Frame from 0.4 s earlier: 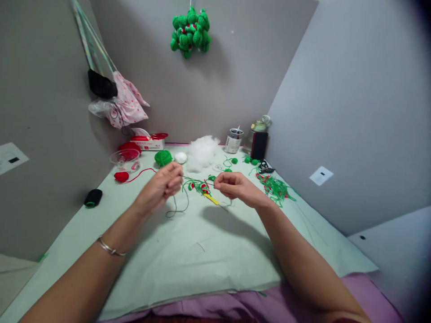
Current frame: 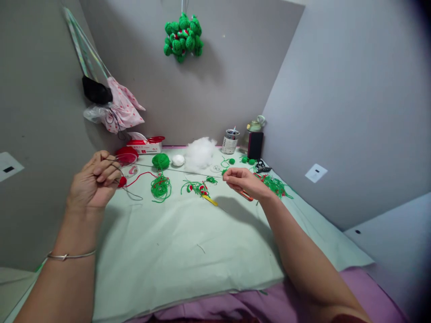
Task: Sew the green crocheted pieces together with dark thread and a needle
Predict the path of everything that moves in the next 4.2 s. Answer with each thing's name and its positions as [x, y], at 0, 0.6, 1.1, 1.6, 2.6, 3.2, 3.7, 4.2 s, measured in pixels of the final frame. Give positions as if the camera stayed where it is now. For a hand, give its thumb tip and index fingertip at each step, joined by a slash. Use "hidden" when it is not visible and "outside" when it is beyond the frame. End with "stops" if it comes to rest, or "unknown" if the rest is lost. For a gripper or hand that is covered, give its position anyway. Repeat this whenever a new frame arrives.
dark thread with needle: [172, 170] [165, 170] [160, 174] [157, 175] [172, 161] [192, 192] [187, 208] [203, 225]
left hand: [109, 158]/[104, 157] [88, 160]/[76, 160] [86, 162]/[74, 160] [82, 161]/[70, 160] [95, 164]/[88, 164] [155, 177]/[155, 178] [188, 188]/[188, 196] [196, 195]/[197, 196]
right hand: [224, 179]/[226, 182] [228, 177]/[226, 179] [231, 185]/[227, 187] [230, 187]/[228, 189] [252, 157]/[255, 158] [271, 156]/[275, 157] [198, 196]/[193, 209] [193, 209]/[193, 218]

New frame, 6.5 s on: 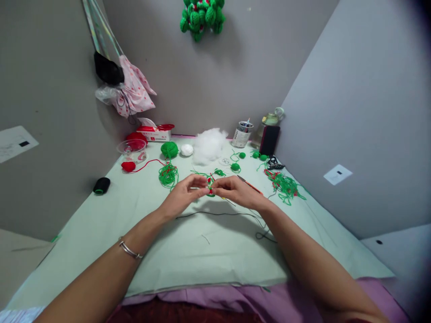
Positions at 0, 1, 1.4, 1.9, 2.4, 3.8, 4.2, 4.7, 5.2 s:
dark thread with needle: [215, 214] [210, 214] [210, 214] [211, 213] [210, 213] [228, 186] [224, 198] [223, 183] [221, 199]
small green and red crocheted piece: [210, 184] [200, 182] [202, 183] [205, 186] [205, 186] [205, 200] stops
left hand: [209, 189]/[207, 183] [199, 180]/[197, 177] [202, 182]/[200, 181] [205, 186]/[203, 184] [204, 185]/[203, 182] [210, 198]/[206, 197] [209, 197]/[205, 194] stops
right hand: [211, 190]/[213, 196] [211, 184]/[210, 186] [212, 187]/[210, 190] [211, 190]/[208, 194] [208, 187]/[208, 192] [263, 149]/[266, 161] [232, 168]/[227, 173] [250, 163]/[251, 171] [223, 181]/[217, 185]

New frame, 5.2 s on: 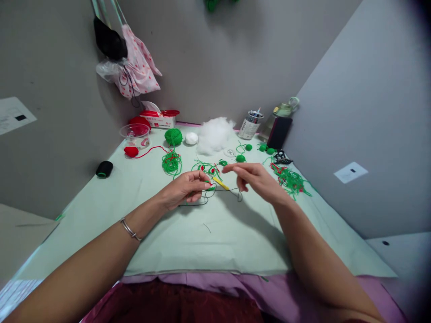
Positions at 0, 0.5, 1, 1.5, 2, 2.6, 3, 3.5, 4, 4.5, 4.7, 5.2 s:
dark thread with needle: [228, 189] [228, 174] [228, 185] [229, 187] [240, 175] [247, 167] [248, 168] [230, 192] [216, 204] stops
small green and red crocheted piece: [210, 187] [208, 187] [210, 188] [210, 190] [210, 189] [209, 191] [209, 191] [206, 181] [204, 177] [206, 179] stops
left hand: [212, 186]/[208, 184] [211, 186]/[207, 185] [212, 187]/[208, 185] [213, 188]/[209, 187] [213, 188]/[208, 187] [212, 188]/[208, 187] [213, 189]/[208, 188] [209, 180]/[204, 178] [208, 178]/[203, 175] [209, 179]/[203, 176] [210, 182]/[204, 178] [205, 184]/[207, 182]
right hand: [231, 171]/[223, 175] [249, 159]/[250, 169] [236, 167]/[228, 173] [235, 170]/[237, 182] [254, 158]/[255, 169] [264, 151]/[268, 161] [266, 150]/[270, 161] [248, 183]/[241, 191] [219, 182]/[214, 186] [219, 186]/[218, 190] [219, 188]/[218, 192] [213, 188]/[214, 193]

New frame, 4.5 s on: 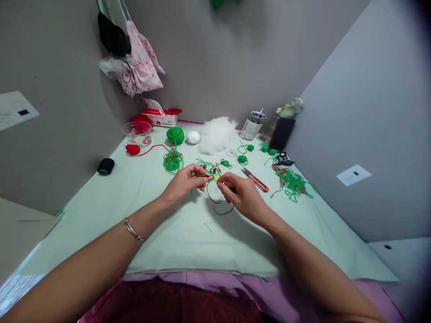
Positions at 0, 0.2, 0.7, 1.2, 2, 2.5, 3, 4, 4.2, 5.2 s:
dark thread with needle: [220, 205] [220, 205] [218, 207] [220, 209] [222, 201] [221, 201] [227, 187] [233, 185] [218, 192] [231, 190]
small green and red crocheted piece: [207, 178] [208, 179] [208, 181] [212, 182] [215, 183] stops
left hand: [211, 179]/[205, 175] [212, 181]/[205, 177] [207, 183]/[208, 181] [205, 185]/[211, 185] [219, 187]/[214, 182] stops
right hand: [220, 185]/[220, 190] [221, 187]/[220, 191] [214, 187]/[216, 193] [214, 183]/[215, 189] [224, 175]/[223, 183] [230, 166]/[232, 170] [300, 144]/[306, 147] [259, 167]/[255, 166] [225, 186]/[222, 184] [229, 184]/[225, 180]

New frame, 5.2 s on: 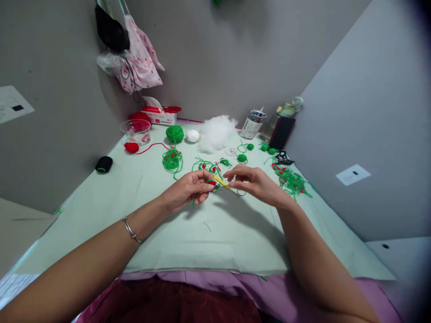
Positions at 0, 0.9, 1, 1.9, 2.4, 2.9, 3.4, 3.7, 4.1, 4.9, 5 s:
small green and red crocheted piece: [213, 184] [213, 184] [213, 183] [210, 176] [210, 177] [213, 179] [212, 178] [213, 179] stops
left hand: [217, 187]/[213, 183] [217, 186]/[213, 181] [217, 185]/[213, 179] [211, 174]/[208, 176] [212, 175]/[208, 178] [215, 178]/[212, 181] stops
right hand: [229, 183]/[224, 179] [230, 178]/[230, 184] [227, 176]/[225, 186] [227, 174]/[224, 171] [222, 181]/[221, 184] [222, 181]/[220, 183] [223, 181]/[221, 184] [223, 182]/[222, 186] [223, 182]/[222, 185] [220, 180]/[228, 184] [219, 181]/[226, 185]

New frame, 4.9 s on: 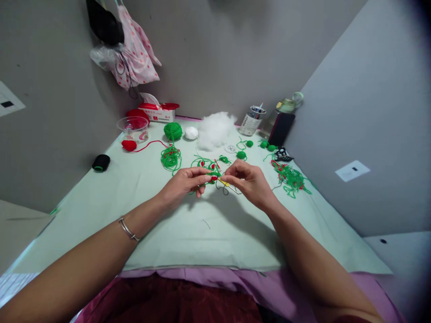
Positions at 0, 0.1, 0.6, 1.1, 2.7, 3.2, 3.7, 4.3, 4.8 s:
dark thread with needle: [224, 190] [224, 190] [223, 190] [224, 190] hidden [208, 177] [200, 178] [202, 224] [213, 222]
small green and red crocheted piece: [213, 177] [214, 177] [212, 175] [212, 174] [179, 149] [195, 158] [199, 162] [188, 155] [184, 154]
left hand: [214, 178]/[215, 178] [213, 178]/[214, 179] [213, 175]/[212, 173] [213, 177]/[214, 177] [184, 151]/[178, 152] [197, 159]/[191, 159] [203, 163]/[195, 165] [191, 156]/[185, 157] [188, 155]/[183, 156]
right hand: [218, 177]/[226, 181] [217, 178]/[225, 182] [222, 180]/[215, 181] [222, 180]/[220, 183] unknown

